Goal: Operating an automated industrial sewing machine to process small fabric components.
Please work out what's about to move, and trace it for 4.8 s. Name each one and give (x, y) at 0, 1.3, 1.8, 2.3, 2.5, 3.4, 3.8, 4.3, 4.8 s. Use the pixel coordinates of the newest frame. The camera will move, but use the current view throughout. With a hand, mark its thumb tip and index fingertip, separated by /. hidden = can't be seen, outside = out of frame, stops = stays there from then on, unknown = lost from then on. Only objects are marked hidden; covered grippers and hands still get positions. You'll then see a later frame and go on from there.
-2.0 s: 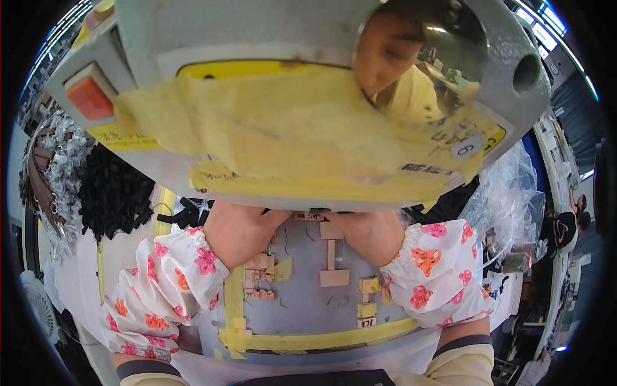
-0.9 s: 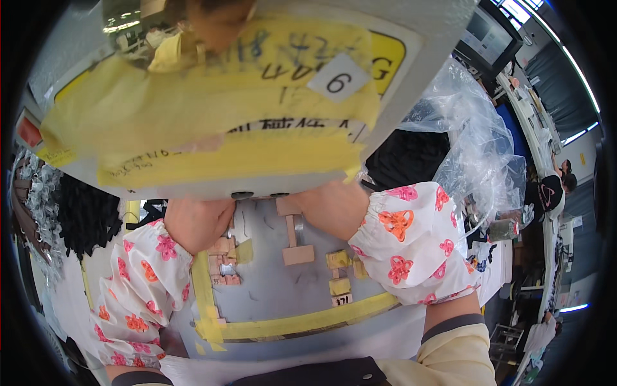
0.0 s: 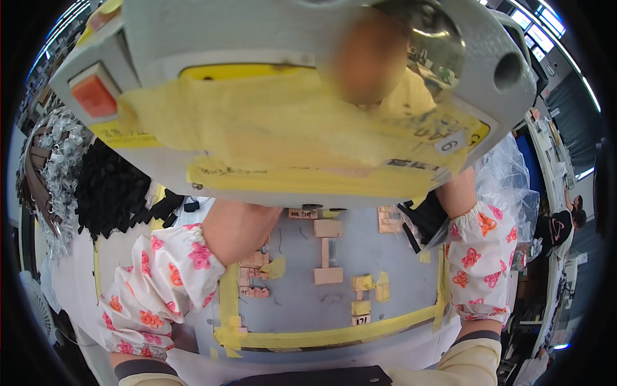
left hand: (268, 207)/(281, 194) (270, 212)/(287, 201) (271, 214)/(288, 203) (287, 216)/(299, 206) (279, 215)/(292, 206) (291, 216)/(297, 203) (265, 206)/(281, 194) (256, 209)/(270, 194) (275, 210)/(287, 198)
right hand: (432, 168)/(430, 163) (338, 213)/(333, 201) (345, 211)/(340, 201) (329, 209)/(324, 201) (322, 207)/(316, 193) (322, 211)/(315, 197) (325, 206)/(316, 188) (315, 208)/(303, 197) (335, 214)/(321, 203)

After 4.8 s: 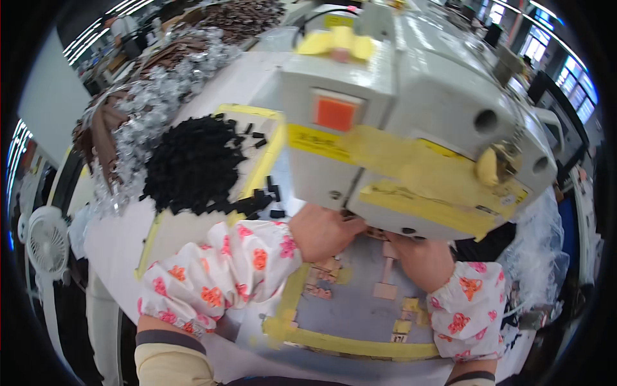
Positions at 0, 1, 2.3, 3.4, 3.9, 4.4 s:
left hand: (349, 231)/(362, 223) (347, 222)/(354, 207) (348, 234)/(370, 225) (362, 240)/(372, 228) (352, 234)/(368, 229) (374, 238)/(382, 225)
right hand: (399, 246)/(390, 234) (486, 233)/(485, 229) (398, 252)/(399, 242) (394, 237)/(394, 227) stops

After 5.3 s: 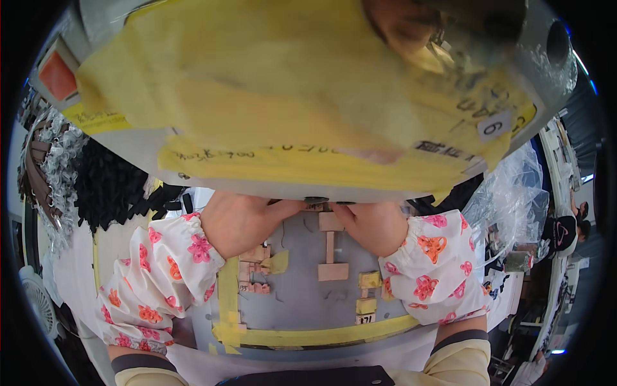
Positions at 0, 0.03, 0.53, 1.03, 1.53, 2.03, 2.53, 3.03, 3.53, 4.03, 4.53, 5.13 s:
short black fabric strip: hidden hidden hidden hidden hidden hidden hidden hidden hidden hidden (366, 214) (317, 213)
left hand: (295, 209)/(299, 194) (296, 209)/(300, 194) (276, 207)/(292, 199) (292, 208)/(294, 196) (282, 202)/(290, 190) (272, 200)/(292, 188) (266, 205)/(266, 199) (212, 192)/(222, 173) (271, 196)/(275, 180) (280, 190)/(281, 178) (285, 210)/(302, 193) (293, 215)/(297, 208)
right hand: (336, 200)/(333, 189) (336, 199)/(331, 188) (330, 202)/(324, 191) (328, 204)/(323, 190) (337, 203)/(327, 188) (333, 208)/(323, 198) (330, 203)/(326, 192) (432, 170)/(428, 161) (431, 168)/(419, 155) (432, 173)/(431, 167) (389, 223)/(391, 211) (335, 223)/(329, 205)

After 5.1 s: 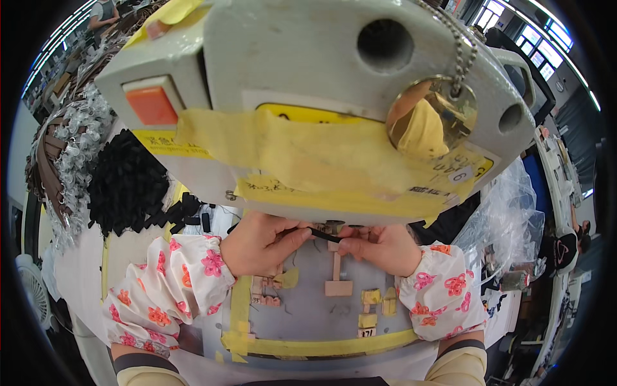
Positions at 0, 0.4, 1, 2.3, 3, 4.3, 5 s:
left hand: (304, 237)/(308, 230) (301, 227)/(307, 226) (309, 231)/(310, 224) (304, 229)/(312, 214) (292, 232)/(308, 225) (278, 220)/(303, 210) (276, 226)/(273, 224)
right hand: (342, 245)/(337, 229) (343, 242)/(341, 233) (345, 230)/(341, 229) (355, 228)/(350, 221) (341, 229)/(335, 216) (343, 228)/(332, 206) (337, 232)/(332, 222)

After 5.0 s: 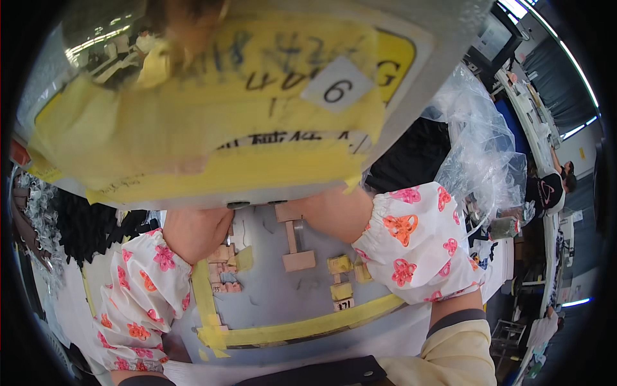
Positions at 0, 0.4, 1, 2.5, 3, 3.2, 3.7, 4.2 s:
left hand: (230, 213)/(227, 212) (187, 213)/(192, 194) (241, 201)/(243, 181) (254, 209)/(263, 191) (257, 211)/(266, 199) (246, 212)/(258, 202) (251, 210)/(260, 197) (236, 205)/(250, 188)
right hand: (295, 208)/(287, 198) (399, 167)/(397, 156) (365, 196)/(368, 189) (321, 197)/(314, 192) (297, 194)/(289, 183) (298, 201)/(287, 192) (293, 198)/(282, 183) (299, 201)/(287, 181)

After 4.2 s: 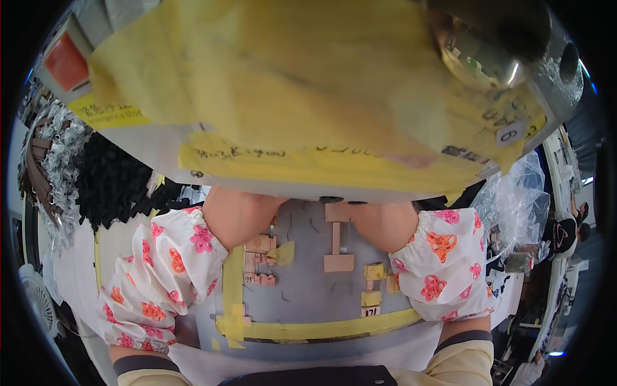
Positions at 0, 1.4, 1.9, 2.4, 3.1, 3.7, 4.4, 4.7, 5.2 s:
left hand: (278, 198)/(295, 183) (230, 199)/(241, 180) (282, 200)/(289, 180) (278, 194)/(291, 179) (272, 201)/(296, 184) (302, 209)/(316, 194) (286, 204)/(306, 194) (305, 205)/(312, 190) (280, 194)/(296, 182)
right hand: (341, 203)/(333, 182) (413, 206)/(417, 201) (444, 190)/(449, 187) (353, 202)/(348, 186) (358, 205)/(354, 197) (347, 195)/(342, 185) (337, 200)/(327, 187) (337, 199)/(328, 185) (344, 202)/(332, 183)

